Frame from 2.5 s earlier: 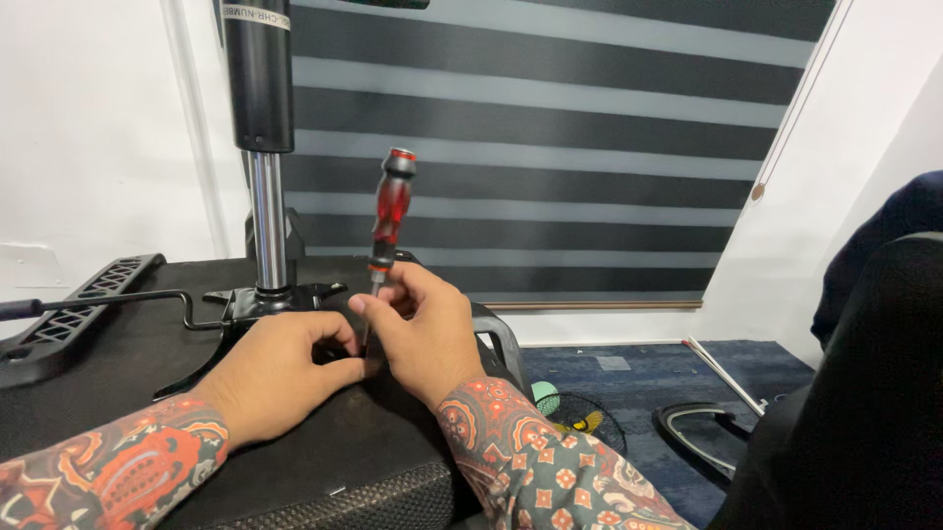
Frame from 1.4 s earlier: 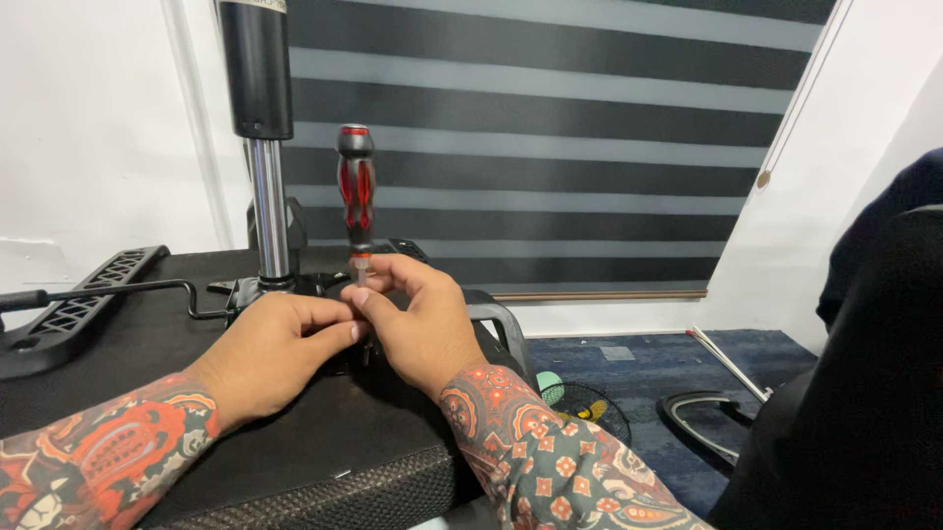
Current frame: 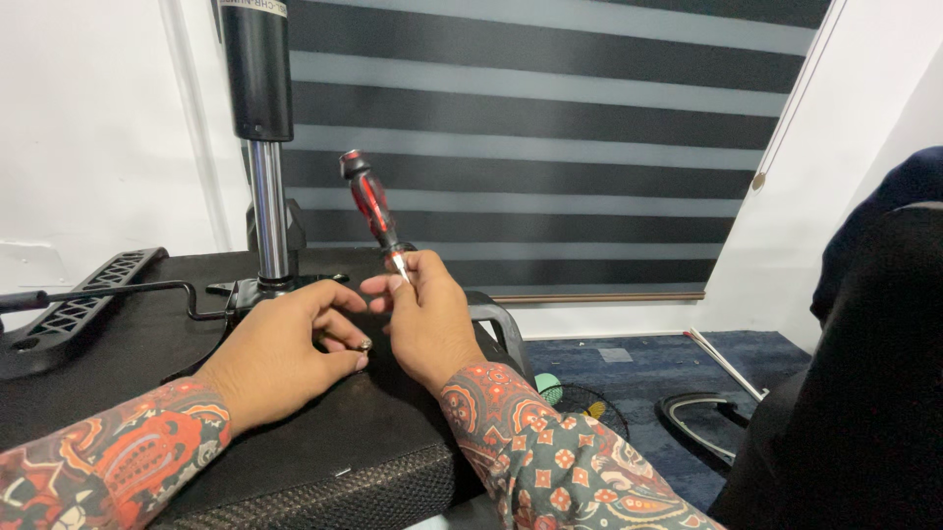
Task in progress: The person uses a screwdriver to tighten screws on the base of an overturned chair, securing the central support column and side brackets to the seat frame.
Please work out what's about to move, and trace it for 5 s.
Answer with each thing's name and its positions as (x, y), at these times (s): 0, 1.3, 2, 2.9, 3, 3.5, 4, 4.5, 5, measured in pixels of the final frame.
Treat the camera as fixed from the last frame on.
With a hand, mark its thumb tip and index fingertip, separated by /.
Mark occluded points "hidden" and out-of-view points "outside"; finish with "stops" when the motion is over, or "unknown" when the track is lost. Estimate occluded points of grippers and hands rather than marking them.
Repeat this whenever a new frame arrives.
red and black screwdriver: (377, 218) (329, 289) (313, 313) (320, 305) (317, 304) (319, 305) (324, 292) stops
left hand: (362, 357)/(360, 314) (350, 353)/(353, 322) (356, 357)/(356, 337) (343, 352)/(346, 342) (344, 348)/(343, 341) (350, 357)/(347, 343) (360, 354)/(357, 334) stops
right hand: (394, 275)/(387, 271) (349, 340)/(382, 333) (355, 338)/(384, 324) (352, 343)/(385, 323) (357, 340)/(377, 316) (367, 328)/(374, 315) (355, 336)/(372, 321) (353, 337)/(369, 325) (363, 340)/(379, 325)

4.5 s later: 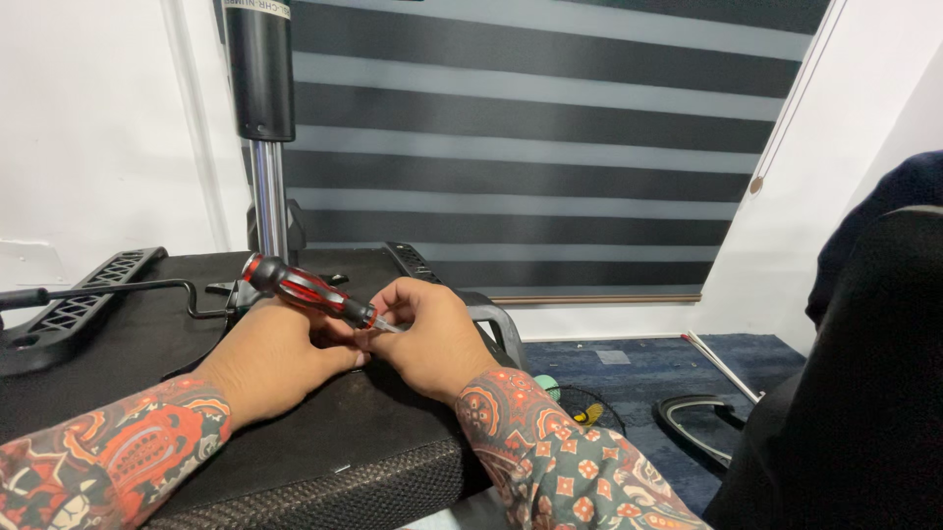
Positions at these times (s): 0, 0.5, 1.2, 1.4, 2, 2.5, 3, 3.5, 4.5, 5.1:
red and black screwdriver: (324, 297) (327, 297) (356, 259) (352, 265) (338, 271) (346, 266) (350, 264) (346, 258) (425, 247) (418, 245)
left hand: (364, 358)/(359, 343) (364, 357)/(361, 337) (270, 284)/(269, 280) (274, 314)/(275, 316) (244, 286)/(246, 309) (256, 351)/(248, 353) (268, 300)/(265, 327) (226, 304)/(211, 320) (242, 341)/(230, 340) (226, 349)/(209, 354)
right hand: (356, 337)/(371, 325) (366, 341)/(382, 325) (375, 299)/(389, 293) (375, 306)/(391, 301) (359, 315)/(369, 313) (361, 310)/(379, 324) (365, 309)/(387, 325) (360, 301)/(372, 306) (391, 254)/(388, 266) (389, 244)/(385, 268)

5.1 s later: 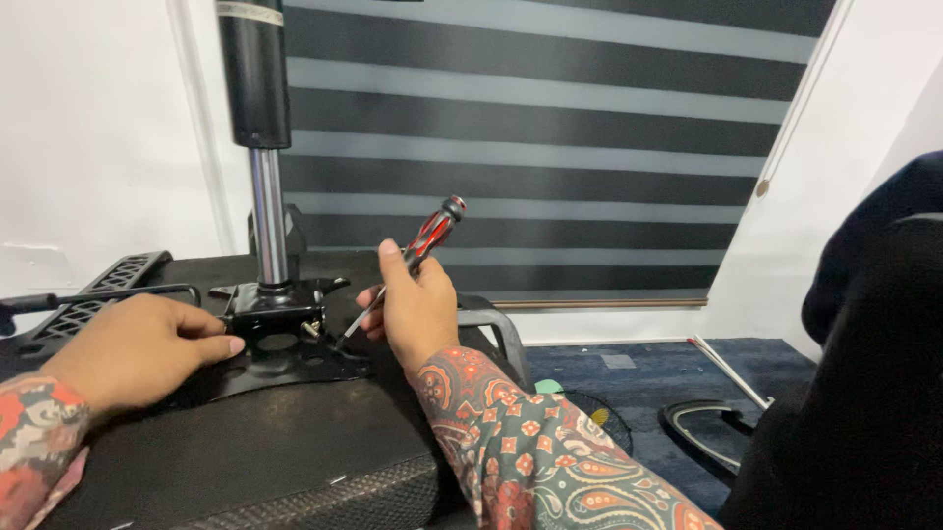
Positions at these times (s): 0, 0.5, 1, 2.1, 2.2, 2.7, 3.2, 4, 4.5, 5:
red and black screwdriver: (420, 247) (316, 228) (346, 249) (240, 257) (220, 257) (254, 263) (315, 268) (298, 291) (283, 275) (317, 230)
left hand: (231, 350)/(214, 355) (185, 351)/(187, 368) (236, 364)/(189, 402) (183, 296)/(165, 343) (187, 313)/(178, 345) (206, 308)/(192, 350) (216, 343)/(198, 340) (195, 337)/(168, 317) (151, 316)/(129, 347) (120, 344)/(71, 351)
right hand: (391, 246)/(387, 270) (277, 238)/(291, 234) (319, 244)/(322, 262) (196, 262)/(221, 270) (176, 271)/(211, 285) (215, 274)/(244, 282) (289, 255)/(306, 280) (268, 289)/(284, 313) (249, 279)/(269, 307) (277, 230)/(294, 237)

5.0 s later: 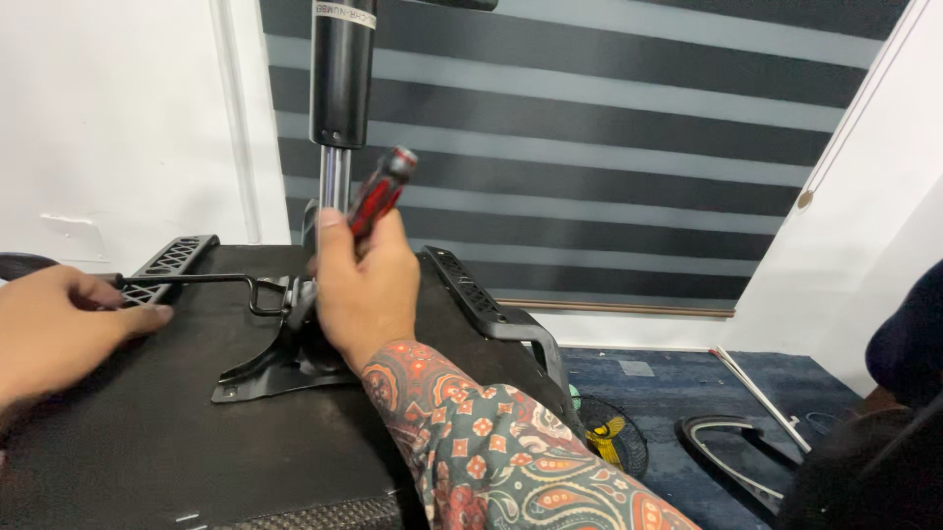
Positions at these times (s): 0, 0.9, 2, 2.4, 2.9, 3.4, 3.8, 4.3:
red and black screwdriver: (364, 221) (365, 216) (357, 217) (234, 199) (157, 207) (144, 180) (130, 177) (123, 174)
brass-colored screw: hidden hidden hidden hidden hidden (91, 304) (105, 320) (108, 323)
left hand: (158, 321)/(111, 325) (130, 348)/(57, 341) (86, 335)/(65, 325) (102, 334)/(104, 324) (101, 296)/(123, 287) (118, 309)/(103, 269) (132, 337)/(109, 278) (110, 333)/(119, 269)
right hand: (327, 219)/(340, 227) (346, 203)/(331, 225) (332, 193)/(339, 209) (195, 179)/(216, 226) (101, 195)/(139, 235) (69, 167)/(129, 223) (61, 174)/(131, 230) (46, 180)/(111, 227)

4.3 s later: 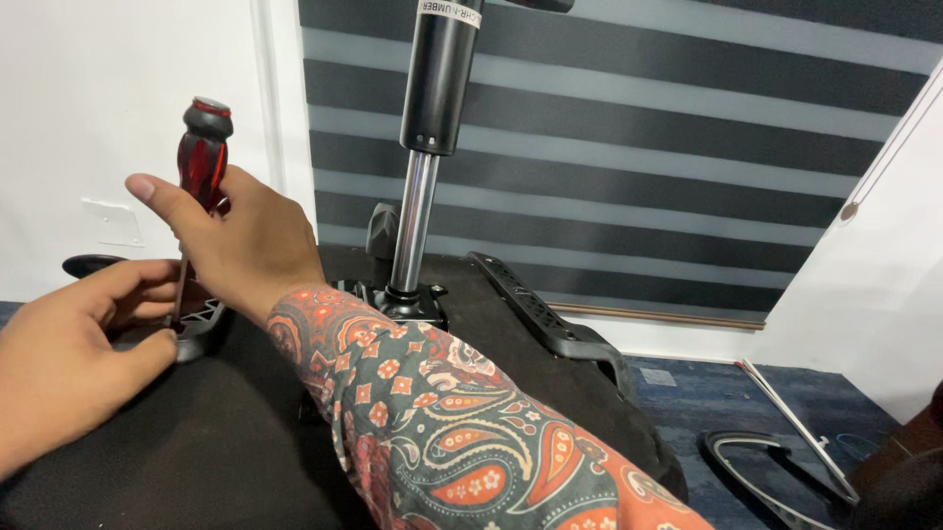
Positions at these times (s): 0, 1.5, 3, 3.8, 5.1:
red and black screwdriver: (197, 181) (179, 176) (227, 189) (317, 176) (234, 166)
brass-colored screw: (175, 327) hidden hidden (163, 351) (163, 351)
left hand: (175, 337)/(183, 272) (175, 307)/(175, 271) (192, 300)/(188, 278) (119, 297)/(52, 228) (196, 298)/(184, 280)
right hand: (130, 188)/(183, 234) (118, 185)/(181, 99) (193, 206)/(258, 94) (290, 168)/(384, 137) (207, 179)/(245, 85)

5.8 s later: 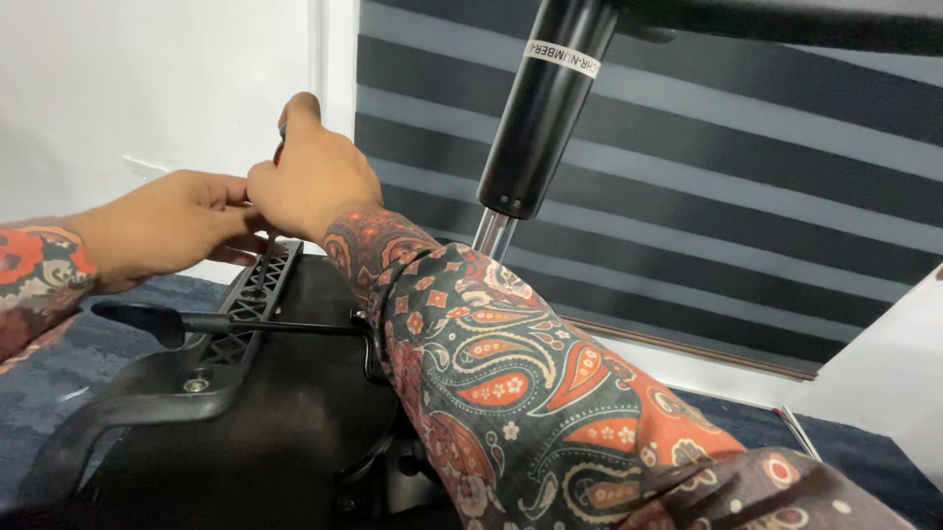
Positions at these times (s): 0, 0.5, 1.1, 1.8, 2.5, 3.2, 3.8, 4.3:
red and black screwdriver: (280, 156) (274, 154) (266, 151) (275, 163) (278, 177) (250, 172) stops
left hand: (276, 211)/(289, 224) (274, 215)/(283, 229) (267, 213)/(276, 215) (256, 214)/(269, 227) (256, 242)/(253, 258) (243, 237)/(235, 254) (234, 239)/(230, 250) (233, 232)/(233, 247)
right hand: (275, 173)/(298, 127) (266, 140)/(298, 122) (248, 149)/(251, 116) (253, 164)/(292, 100) (254, 191)/(274, 197) (238, 193)/(249, 189) (223, 200)/(236, 208) (231, 198)/(239, 211)

